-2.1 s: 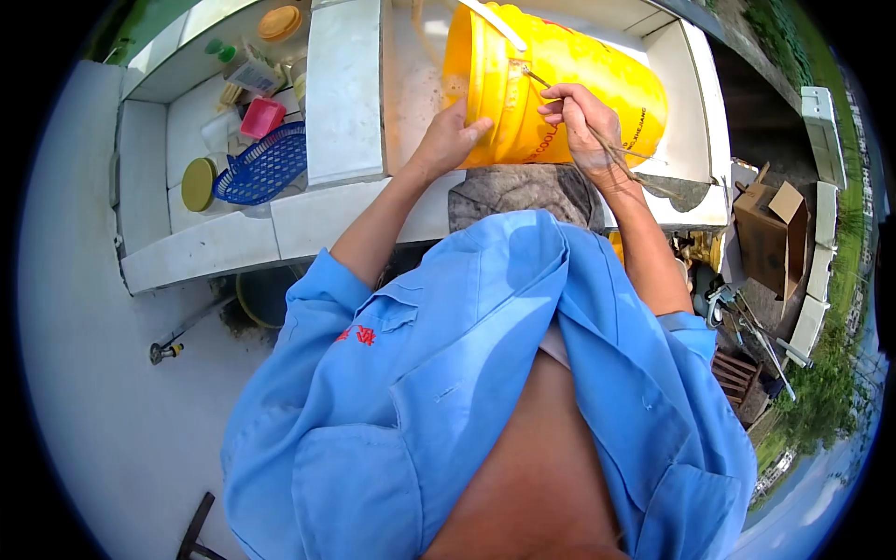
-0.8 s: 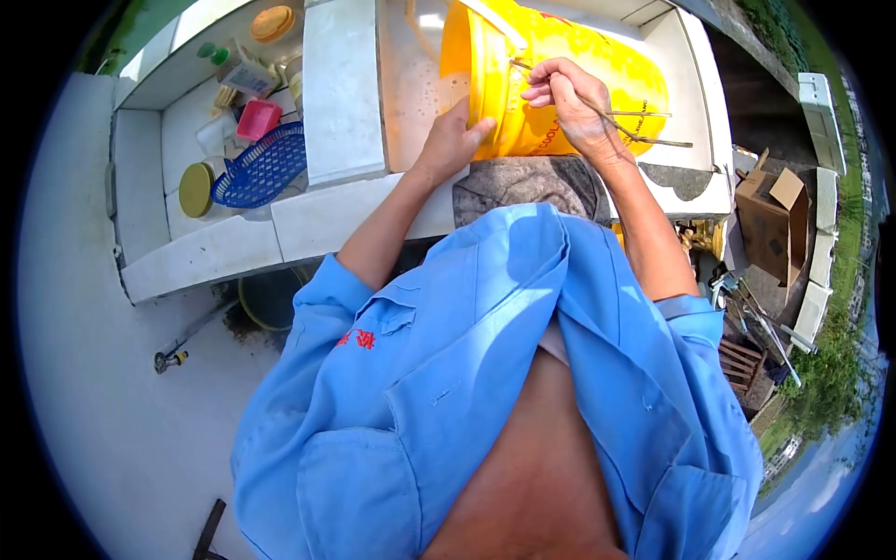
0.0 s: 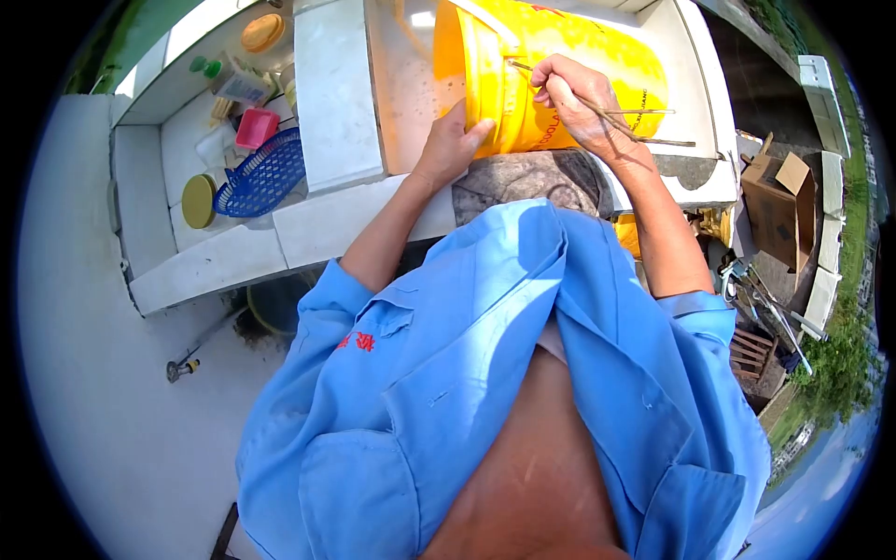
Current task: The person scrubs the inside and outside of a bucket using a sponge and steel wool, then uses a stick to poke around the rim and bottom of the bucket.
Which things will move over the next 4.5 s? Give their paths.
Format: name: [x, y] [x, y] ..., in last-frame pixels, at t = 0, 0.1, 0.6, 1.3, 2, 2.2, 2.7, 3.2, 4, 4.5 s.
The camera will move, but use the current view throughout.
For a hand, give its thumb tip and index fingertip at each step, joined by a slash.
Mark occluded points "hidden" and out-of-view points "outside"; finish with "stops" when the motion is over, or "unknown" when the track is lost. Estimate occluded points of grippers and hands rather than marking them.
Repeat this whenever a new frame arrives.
thin forked wooden stick: [595, 109] [576, 119] [597, 113] [589, 105] [618, 101] [635, 95] [622, 65] [595, 43] [608, 57] [627, 91]
left hand: [488, 119]/[485, 101] [488, 119]/[486, 101] [487, 118]/[484, 101] [488, 119]/[486, 99] [490, 44]/[493, 7] [496, 68]/[500, 31] [496, 92]/[496, 78] [496, 101]/[495, 90] stops
right hand: [549, 77]/[539, 80] [540, 77]/[536, 77] [555, 71]/[548, 77] [548, 65]/[531, 71] [580, 69]/[563, 76] [600, 61]/[581, 65] [570, 55]/[566, 72] [554, 50]/[559, 70] [553, 64]/[556, 76] [573, 69]/[570, 87]

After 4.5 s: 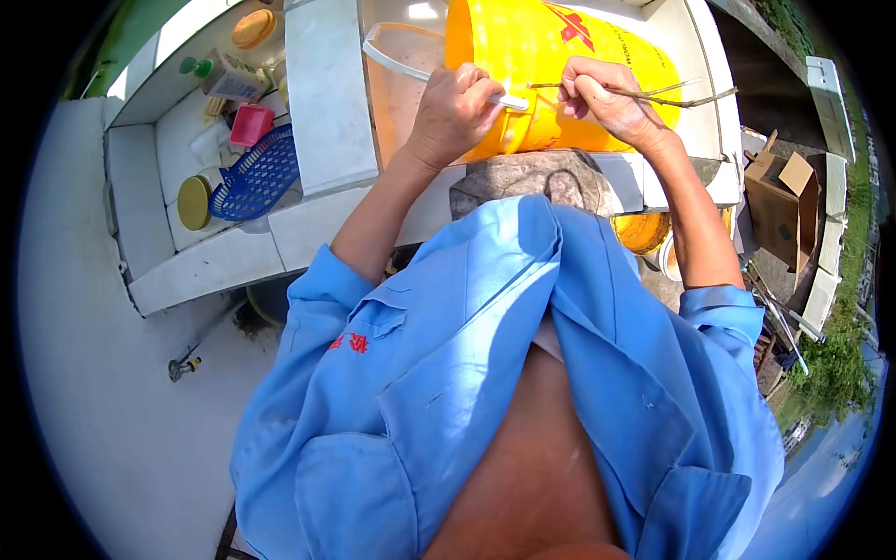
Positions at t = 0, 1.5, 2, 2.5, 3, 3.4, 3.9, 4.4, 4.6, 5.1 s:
yellow plastic bucket: [557, 76] [554, 74] [554, 77] [558, 79] [557, 73] [561, 76] [557, 81] [555, 82] [563, 77] [594, 30]
thin forked wooden stick: [633, 95] [610, 76] [619, 57] [600, 107] [616, 102] [617, 101] [606, 123] [702, 128] [709, 119] [667, 63]
left hand: [497, 100]/[496, 90] [498, 102]/[498, 91] [499, 102]/[497, 92] [499, 100]/[497, 89] [497, 102]/[497, 93] [501, 104]/[498, 92] [491, 9]/[472, 6] [484, 8]/[480, 17] [485, 22]/[482, 25] [513, 71]/[514, 75]
right hand: [577, 71]/[573, 89] [545, 67]/[561, 88] [558, 60]/[561, 85] [576, 70]/[564, 76] [559, 72]/[547, 88] [568, 67]/[558, 70] [586, 79]/[560, 76] [690, 92]/[675, 87] [689, 80]/[675, 74] outside

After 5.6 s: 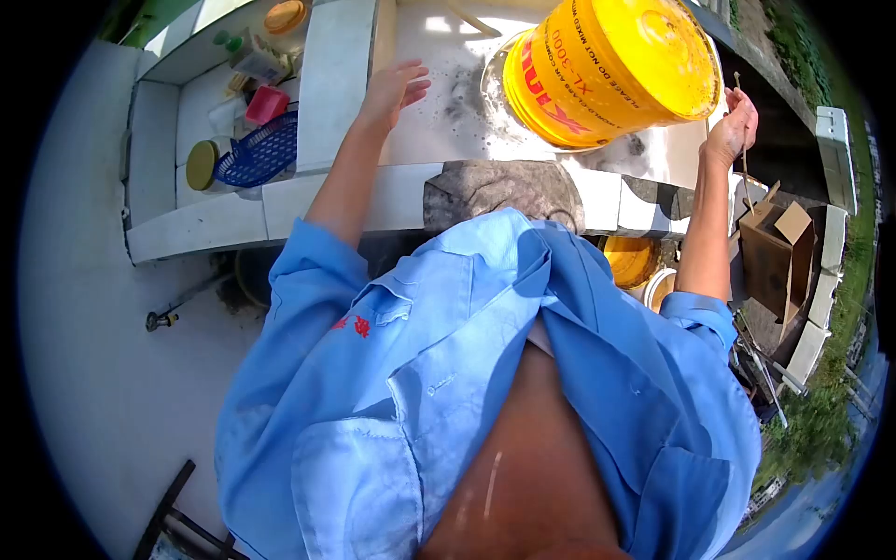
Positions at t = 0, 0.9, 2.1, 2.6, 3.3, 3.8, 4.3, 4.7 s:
yellow plastic bucket: [605, 73] [536, 77] [550, 59] [554, 53] [550, 55] [552, 51] [547, 55] [523, 63]
thin forked wooden stick: [743, 147] [687, 122] [624, 95] [624, 86] [623, 104] [626, 92] [626, 108] [619, 120]
left hand: [416, 63]/[419, 58] [565, 30]/[570, 11] [587, 52]/[594, 26] [587, 54]/[592, 27] [585, 53]/[593, 26] [586, 53]/[593, 28] [564, 44]/[577, 26] [481, 7]/[463, 9]
right hand: [739, 94]/[727, 83] [663, 89]/[647, 86] [616, 79]/[600, 82] [618, 69]/[606, 74] [611, 81]/[601, 90] [611, 75]/[605, 88] [607, 100]/[606, 108] [608, 111]/[604, 123]

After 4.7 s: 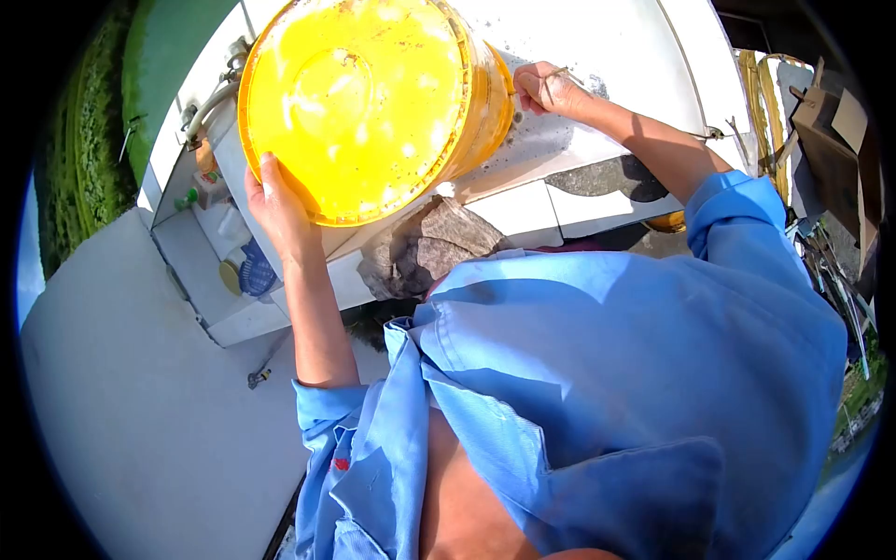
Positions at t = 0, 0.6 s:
yellow plastic bucket: [375, 106] [348, 135]
thin forked wooden stick: [543, 81] [536, 43]
left hand: [260, 149]/[265, 138] [378, 156]/[362, 129]
right hand: [521, 78]/[525, 96] [510, 39]/[510, 57]

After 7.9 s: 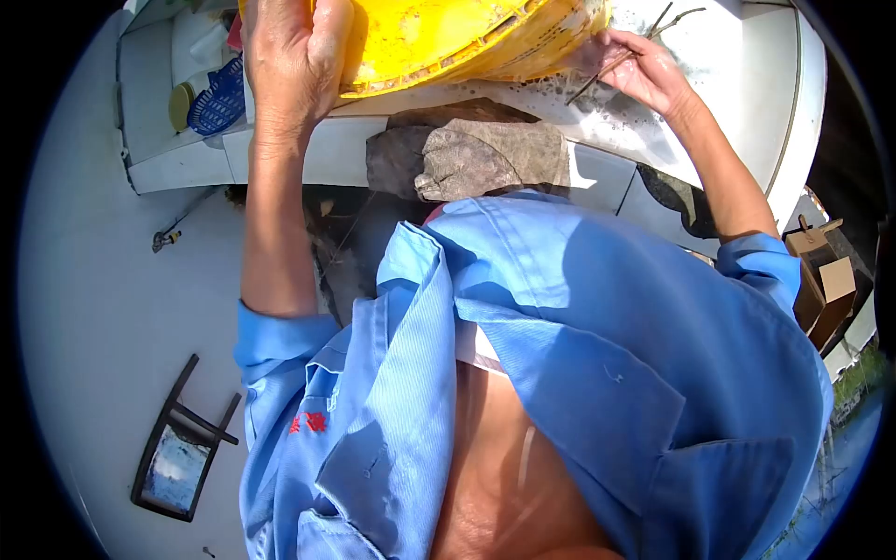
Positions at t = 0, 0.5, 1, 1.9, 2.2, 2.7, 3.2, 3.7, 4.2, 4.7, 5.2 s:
yellow plastic bucket: hidden [446, 41] [520, 40] [531, 42] [530, 42] [532, 38] [524, 34] [526, 32] [510, 21] stops
thin forked wooden stick: [633, 49] [647, 88] [596, 92] [599, 83] [627, 77] [614, 77] [627, 72] [626, 64] [600, 101] [600, 95] [634, 79]
right hand: [620, 22]/[597, 32] [594, 69]/[585, 83] [556, 83]/[540, 83] [558, 71]/[547, 80] [586, 66]/[574, 76] [576, 64]/[566, 74] [594, 60]/[579, 67] [588, 58]/[577, 67] [583, 84]/[576, 79] [578, 82]/[572, 73] [594, 69]/[582, 76]

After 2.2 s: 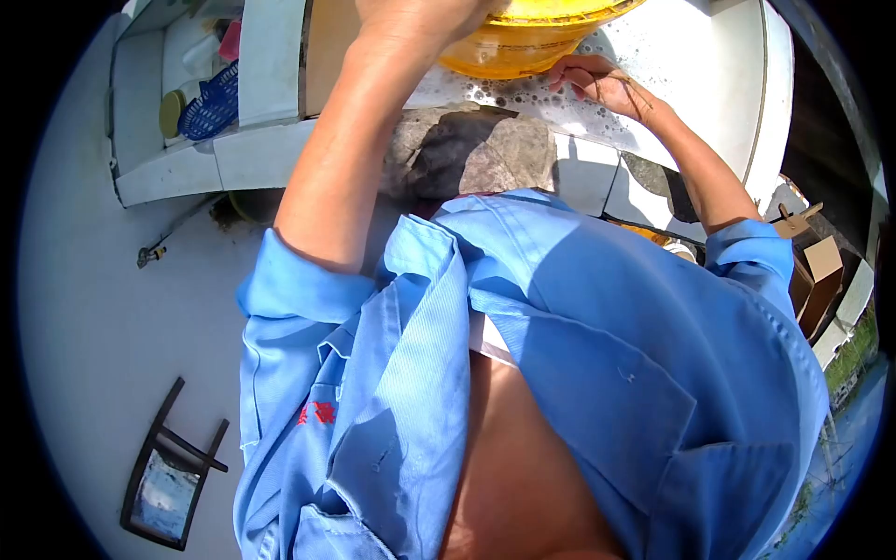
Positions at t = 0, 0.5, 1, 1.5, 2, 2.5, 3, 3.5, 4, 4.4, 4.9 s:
yellow plastic bucket: [525, 31] [526, 28] [519, 24] [521, 23] [500, 22] [498, 24] [500, 23] [499, 27] stops
thin forked wooden stick: [608, 76] [595, 76] [607, 71] [605, 64] [582, 102] [582, 96] [614, 78] [599, 83] [620, 76] [614, 72] [623, 68]
right hand: [568, 68]/[557, 78] [559, 65]/[550, 76] [575, 61]/[561, 70] [570, 60]/[560, 69] [566, 86]/[558, 82] [561, 84]/[555, 77] [576, 70]/[564, 78] [562, 71]/[556, 78] [587, 64]/[575, 69] [584, 63]/[573, 70] [598, 61]/[587, 66]

